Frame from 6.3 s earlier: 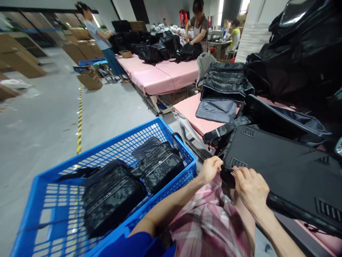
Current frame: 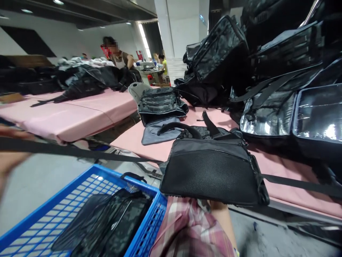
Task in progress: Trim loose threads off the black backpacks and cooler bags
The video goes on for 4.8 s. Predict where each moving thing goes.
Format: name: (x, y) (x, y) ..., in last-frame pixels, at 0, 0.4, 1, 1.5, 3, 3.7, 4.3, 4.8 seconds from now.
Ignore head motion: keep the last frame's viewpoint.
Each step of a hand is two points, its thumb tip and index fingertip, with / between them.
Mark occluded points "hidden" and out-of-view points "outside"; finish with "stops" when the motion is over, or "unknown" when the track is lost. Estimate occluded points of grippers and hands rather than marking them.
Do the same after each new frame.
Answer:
black camouflage cooler bag with foil lining: hidden (213, 176) (203, 168) (205, 168) (208, 168) stops
small black thread snips: hidden (274, 184) (253, 174) (250, 176) (254, 176) (255, 178) stops

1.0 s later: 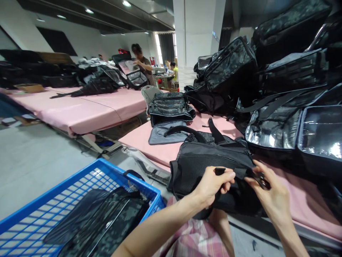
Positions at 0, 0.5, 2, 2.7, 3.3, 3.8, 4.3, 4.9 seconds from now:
small black thread snips: (261, 181) (258, 182) (261, 183) (262, 185) (263, 186) (264, 186) (258, 184) (269, 188)
left hand: (238, 174)/(234, 178) (238, 173)/(235, 180) (245, 174)/(238, 174) (248, 177)/(240, 176) (248, 178)/(242, 177) (248, 179)/(243, 179) (244, 180)/(246, 180) (248, 188)/(248, 187)
right hand: (250, 179)/(252, 166) (258, 187)/(259, 183) (261, 188)/(264, 181) (261, 188)/(265, 181) (263, 189)/(266, 184) (264, 189)/(266, 185) (257, 185)/(263, 181) (265, 187)/(266, 182)

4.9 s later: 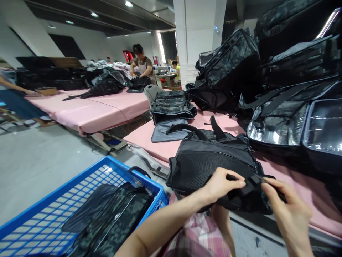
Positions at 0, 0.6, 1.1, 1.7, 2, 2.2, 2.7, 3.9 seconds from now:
small black thread snips: (266, 183) (253, 171) (236, 175) (241, 184) (243, 186) (245, 186) (253, 183) (238, 242)
left hand: (244, 183)/(245, 182) (235, 172)/(233, 176) (235, 179)/(233, 179) (233, 178)/(230, 180) (235, 180)/(231, 182) (235, 180)/(234, 182) (232, 178)/(233, 174) (179, 163)/(179, 162)
right hand: (261, 183)/(263, 178) (242, 173)/(246, 166) (245, 180)/(242, 175) (248, 188)/(245, 184) (248, 187)/(247, 182) (241, 185)/(241, 178) (245, 182)/(249, 174) (238, 222)/(226, 221)

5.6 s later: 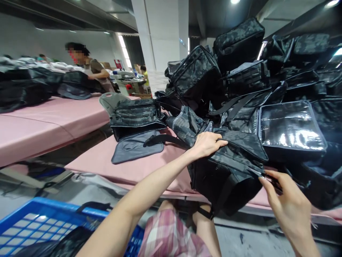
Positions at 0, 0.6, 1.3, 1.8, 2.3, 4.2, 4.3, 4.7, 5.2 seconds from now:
black camouflage cooler bag with foil lining: (224, 168) (225, 171) (224, 170) (223, 171) (222, 169) (139, 241) (138, 240) (137, 241) (134, 242)
small black thread snips: (267, 178) (255, 170) (252, 170) (235, 161) (231, 163) (179, 181) (173, 190) (152, 219) (129, 238)
left hand: (227, 141)/(219, 146) (226, 143)/(219, 147) (226, 143)/(219, 146) (227, 144)/(220, 147) (220, 143)/(217, 145) (116, 215)/(130, 185) (115, 214)/(131, 188) (115, 214)/(130, 215) (117, 214)/(133, 214)
right hand: (264, 181)/(267, 173) (257, 174)/(259, 171) (253, 174)/(257, 170) (239, 164)/(242, 164) (236, 170)/(235, 170) (171, 185)/(170, 167) unknown

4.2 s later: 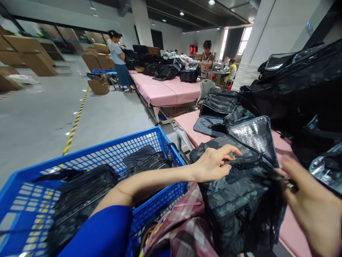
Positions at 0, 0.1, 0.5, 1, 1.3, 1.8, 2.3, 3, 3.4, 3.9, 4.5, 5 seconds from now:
black camouflage cooler bag with foil lining: (240, 196) (239, 195) (237, 194) (231, 193) (231, 190) (233, 191) (235, 197) (236, 199) (233, 199) (229, 188) (228, 205) (230, 215)
small black thread snips: (286, 182) (277, 184) (253, 191) (234, 188) (248, 183) (250, 186) (254, 189) (259, 193) (246, 190) (237, 233) (242, 232) (201, 186)
left hand: (227, 167)/(240, 154) (227, 166)/(239, 157) (225, 166)/(233, 174) (224, 167)/(233, 175) (224, 166)/(231, 173) (228, 168)/(236, 175) (233, 170)/(242, 178) (234, 171)/(243, 179) (230, 168)/(238, 171) (214, 163)/(215, 161) (194, 170)/(192, 166) (196, 177)/(198, 176)

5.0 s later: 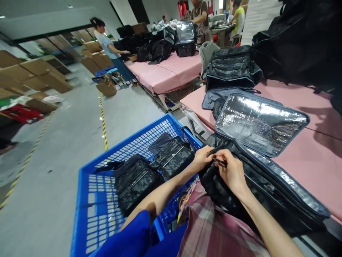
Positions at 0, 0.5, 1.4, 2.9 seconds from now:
black camouflage cooler bag with foil lining: (256, 186) (249, 180) (292, 168) (278, 181)
small black thread snips: (220, 162) (250, 152) hidden hidden
left hand: (214, 154)/(216, 152) (214, 156)/(215, 157) (218, 150)/(222, 147) (248, 191)/(248, 193)
right hand: (221, 164)/(217, 161) (238, 157)/(232, 149) (244, 195)/(231, 174) (251, 194)/(253, 198)

